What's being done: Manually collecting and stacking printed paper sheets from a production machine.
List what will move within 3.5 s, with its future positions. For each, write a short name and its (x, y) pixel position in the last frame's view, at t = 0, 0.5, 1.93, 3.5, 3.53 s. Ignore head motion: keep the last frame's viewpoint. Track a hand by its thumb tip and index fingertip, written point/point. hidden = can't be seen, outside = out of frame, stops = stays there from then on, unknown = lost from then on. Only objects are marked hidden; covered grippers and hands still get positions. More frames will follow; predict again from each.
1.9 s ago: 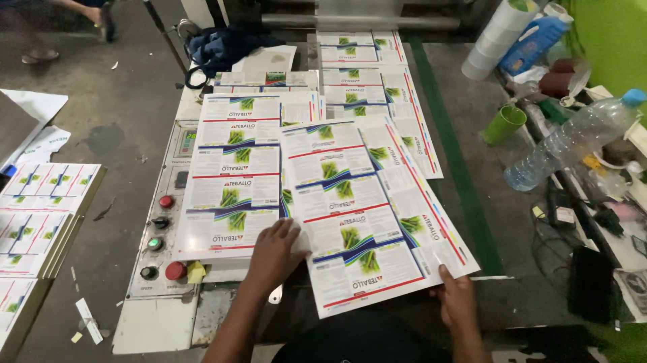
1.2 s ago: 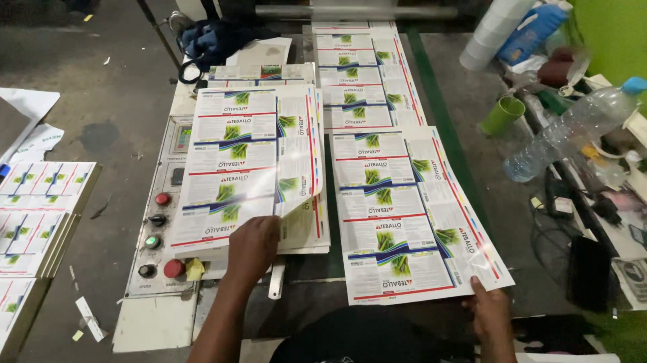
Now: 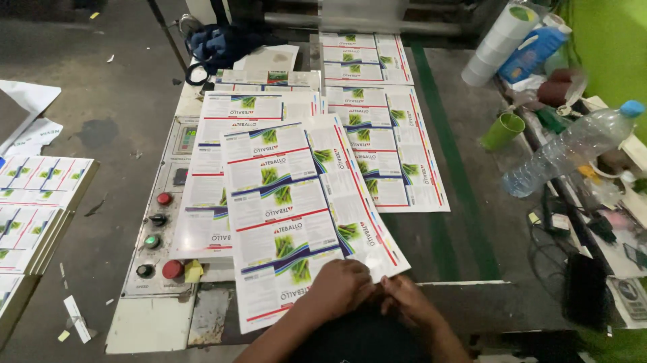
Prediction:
printed label sheet: (308, 217) (375, 211) (387, 170) (370, 85) (370, 85)
printed label sheet: (227, 151) (227, 151) (253, 175) (401, 217) (407, 221)
left hand: (372, 288)/(362, 287) (304, 254)/(300, 239) (272, 250)/(269, 247) (285, 267)/(275, 235) (283, 266)/(274, 237)
right hand: (382, 280)/(374, 271) (439, 276)/(435, 272) (435, 240)/(431, 239) (456, 293)/(453, 283) (458, 293)/(456, 283)

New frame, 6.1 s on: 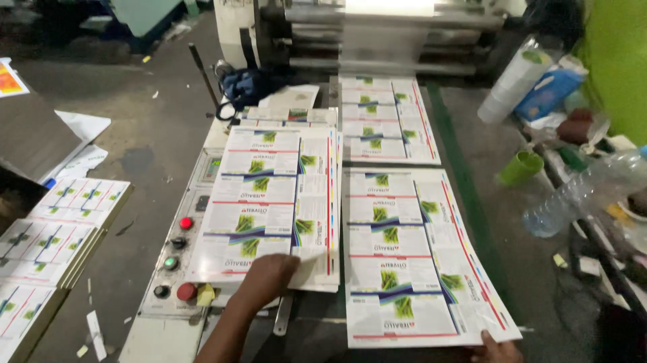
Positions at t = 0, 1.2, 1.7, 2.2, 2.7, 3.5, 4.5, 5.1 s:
printed label sheet: (420, 250) (396, 148) (396, 148) (396, 148) (396, 148) (396, 148) hidden hidden
printed label sheet: (268, 200) (318, 237) (369, 238) (410, 239) (410, 222) (429, 75) stops
printed label sheet: hidden (238, 192) (238, 192) (238, 192) (274, 189) (300, 218) (432, 244) (412, 208)
printed label sheet: hidden hidden hidden hidden hidden (223, 189) (271, 191) (279, 194)
left hand: (291, 269)/(292, 268) (368, 312)/(370, 306) (314, 278)/(312, 264) (297, 282)/(294, 267) (299, 263)/(292, 265) (352, 286)/(354, 277) (296, 279)/(297, 269) (293, 261)/(290, 261)

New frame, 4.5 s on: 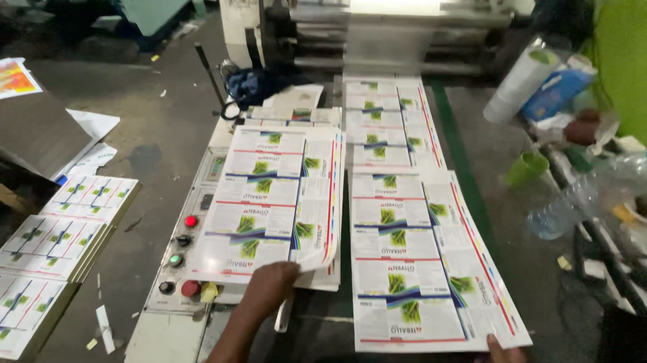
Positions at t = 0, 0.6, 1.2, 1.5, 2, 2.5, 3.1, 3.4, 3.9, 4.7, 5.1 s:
printed label sheet: (430, 254) (409, 218) (397, 97) (397, 97) (397, 97) (397, 97) (397, 97) (397, 97) (397, 97) hidden hidden
printed label sheet: (270, 200) (277, 204) (310, 244) (335, 251) (425, 250) (427, 246) (421, 104) stops
printed label sheet: hidden hidden (231, 202) (231, 202) (231, 202) (281, 197) (287, 205) (317, 227) (368, 244) (429, 252) (419, 225)
printed label sheet: hidden hidden hidden hidden hidden hidden hidden (275, 193) (275, 193) (275, 193) (313, 197)
left hand: (294, 287)/(295, 277) (291, 269)/(288, 269) (366, 308)/(363, 298) (345, 308)/(343, 295) (306, 294)/(304, 269) (288, 256)/(287, 252) (301, 265)/(301, 259) (356, 301)/(355, 295) (335, 292)/(334, 281) (301, 287)/(298, 266) (290, 273)/(292, 267)
right hand: (490, 335)/(494, 324) (451, 287)/(449, 285) (378, 307)/(372, 296) (406, 312)/(401, 307) (475, 335)/(470, 329) (466, 340)/(464, 333) (439, 296)/(440, 289) (382, 316)/(379, 305) (431, 317)/(425, 313) (481, 347)/(477, 342) (458, 304)/(455, 300)

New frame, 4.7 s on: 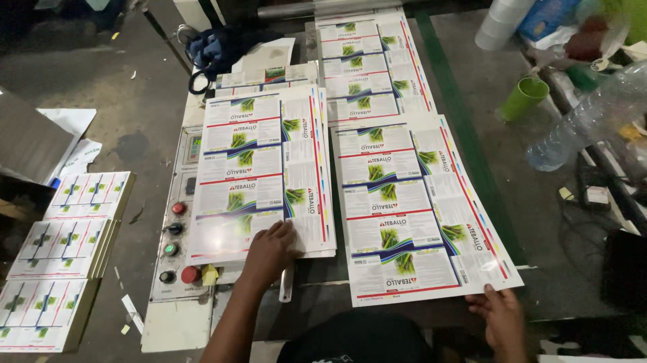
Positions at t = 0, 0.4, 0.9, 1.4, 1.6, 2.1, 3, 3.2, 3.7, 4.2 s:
printed label sheet: (414, 207) (399, 180) (363, 30) stops
printed label sheet: (261, 169) (255, 172) (251, 170) (271, 175) (299, 206) (368, 201) (400, 158) (387, 132) stops
printed label sheet: hidden hidden hidden hidden (216, 190) (216, 190) (254, 178) (251, 181) (304, 214) (372, 202)
left hand: (299, 255)/(293, 235) (283, 244)/(285, 238) (274, 224)/(269, 223) (313, 232)/(309, 228) (368, 270)/(365, 258) (334, 253)/(333, 241) (282, 240)/(282, 237) (279, 238)/(277, 235) (371, 278)/(368, 268) (315, 248)/(309, 232)
right hand: (486, 285)/(483, 279) (461, 248)/(458, 243) (435, 253)/(434, 244) (396, 259)/(390, 248) (377, 264)/(367, 258) (441, 261)/(437, 256) (448, 218)/(446, 213) (445, 224)/(446, 215) (384, 268)/(376, 263) (451, 263)/(446, 259)

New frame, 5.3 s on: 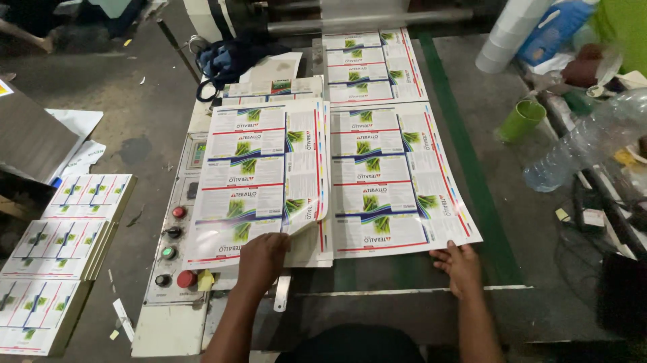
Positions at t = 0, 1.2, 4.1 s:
printed label sheet: (399, 176) (388, 103) hidden
printed label sheet: (261, 184) (362, 220) (373, 90)
printed label sheet: hidden (245, 180) (392, 233)
left hand: (286, 244)/(286, 243) (323, 261)/(319, 245) (294, 263)/(294, 248)
right hand: (450, 243)/(448, 239) (442, 272)/(439, 266) (482, 303)/(483, 295)

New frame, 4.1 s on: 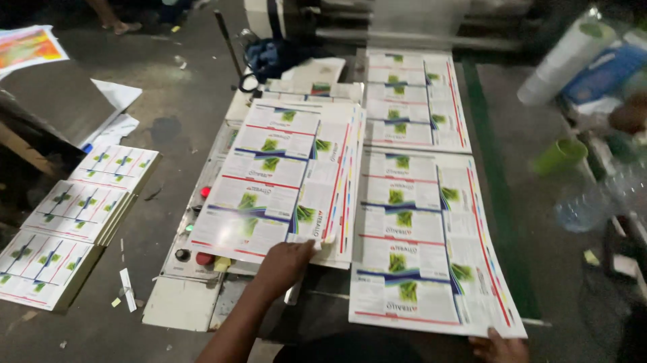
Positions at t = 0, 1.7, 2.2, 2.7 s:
printed label sheet: (430, 237) (418, 105) stops
printed label sheet: (275, 179) hidden hidden (430, 234)
left hand: (311, 257)/(312, 243) (322, 271)/(311, 228) (308, 263)/(309, 243) (296, 252)/(298, 252)

